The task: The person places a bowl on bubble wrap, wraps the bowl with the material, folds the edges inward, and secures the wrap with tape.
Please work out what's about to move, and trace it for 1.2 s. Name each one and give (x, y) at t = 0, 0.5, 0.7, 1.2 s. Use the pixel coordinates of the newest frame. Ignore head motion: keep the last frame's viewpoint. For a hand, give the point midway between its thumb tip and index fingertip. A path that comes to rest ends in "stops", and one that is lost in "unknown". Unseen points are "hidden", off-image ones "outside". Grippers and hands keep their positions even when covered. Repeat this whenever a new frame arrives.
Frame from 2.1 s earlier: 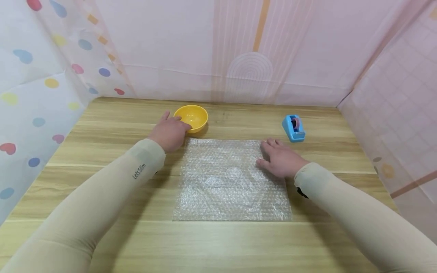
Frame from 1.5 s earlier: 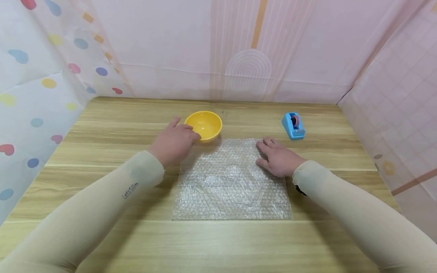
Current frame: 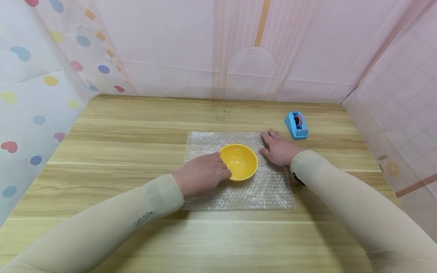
right hand: (249, 142) (251, 141) (251, 140) (264, 130)

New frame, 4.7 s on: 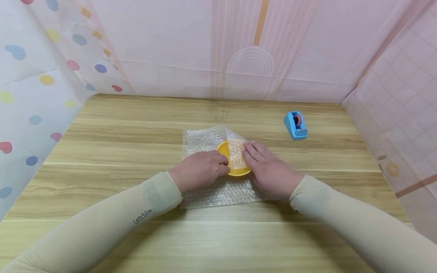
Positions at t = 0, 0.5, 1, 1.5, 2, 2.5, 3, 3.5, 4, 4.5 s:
left hand: (213, 172) (213, 171) (215, 172) (224, 169) stops
right hand: (236, 161) (242, 156) (238, 161) (238, 162) (241, 161) (247, 156) (261, 164) (270, 175) (266, 172) (257, 163)

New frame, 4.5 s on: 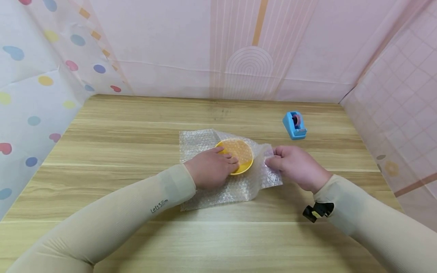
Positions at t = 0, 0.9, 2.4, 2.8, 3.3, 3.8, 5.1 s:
clear bubble wrap sheet: (231, 166) (226, 166) (224, 167) (225, 166) (224, 165) (223, 165) (218, 163)
left hand: (225, 168) (219, 169) (214, 174) (215, 166) (213, 165) (214, 164) (186, 135)
right hand: (256, 163) (243, 158) (236, 164) (236, 164) (233, 166) (225, 170) (223, 170)

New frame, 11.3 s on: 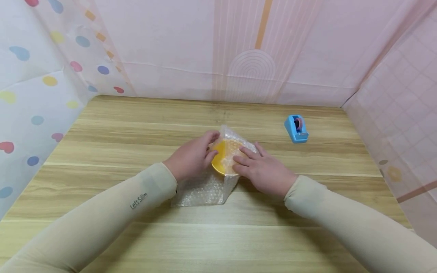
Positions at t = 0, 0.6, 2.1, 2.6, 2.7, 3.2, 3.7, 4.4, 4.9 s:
left hand: (209, 143) (193, 129) (218, 157) (218, 161) (218, 163) (221, 172) unknown

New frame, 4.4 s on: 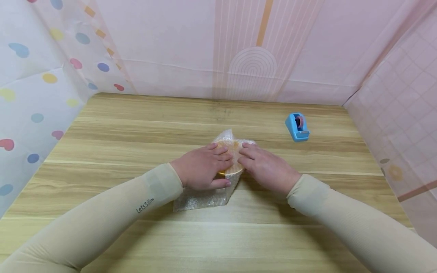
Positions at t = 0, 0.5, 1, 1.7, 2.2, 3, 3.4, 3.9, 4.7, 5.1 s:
yellow bowl: (229, 158) (228, 158) (229, 157) (227, 157) (227, 155) (237, 143) stops
clear bubble wrap sheet: (225, 168) (225, 168) (224, 168) (223, 167) (219, 167) (228, 152) (228, 152) (230, 151) (236, 148) (237, 147)
left hand: (222, 172) (222, 172) (222, 171) (215, 173) (209, 143) (191, 158) (191, 159) (196, 153) (214, 141) (221, 136)
right hand: (232, 163) (230, 163) (228, 165) (223, 168) (222, 167) (232, 154) stops

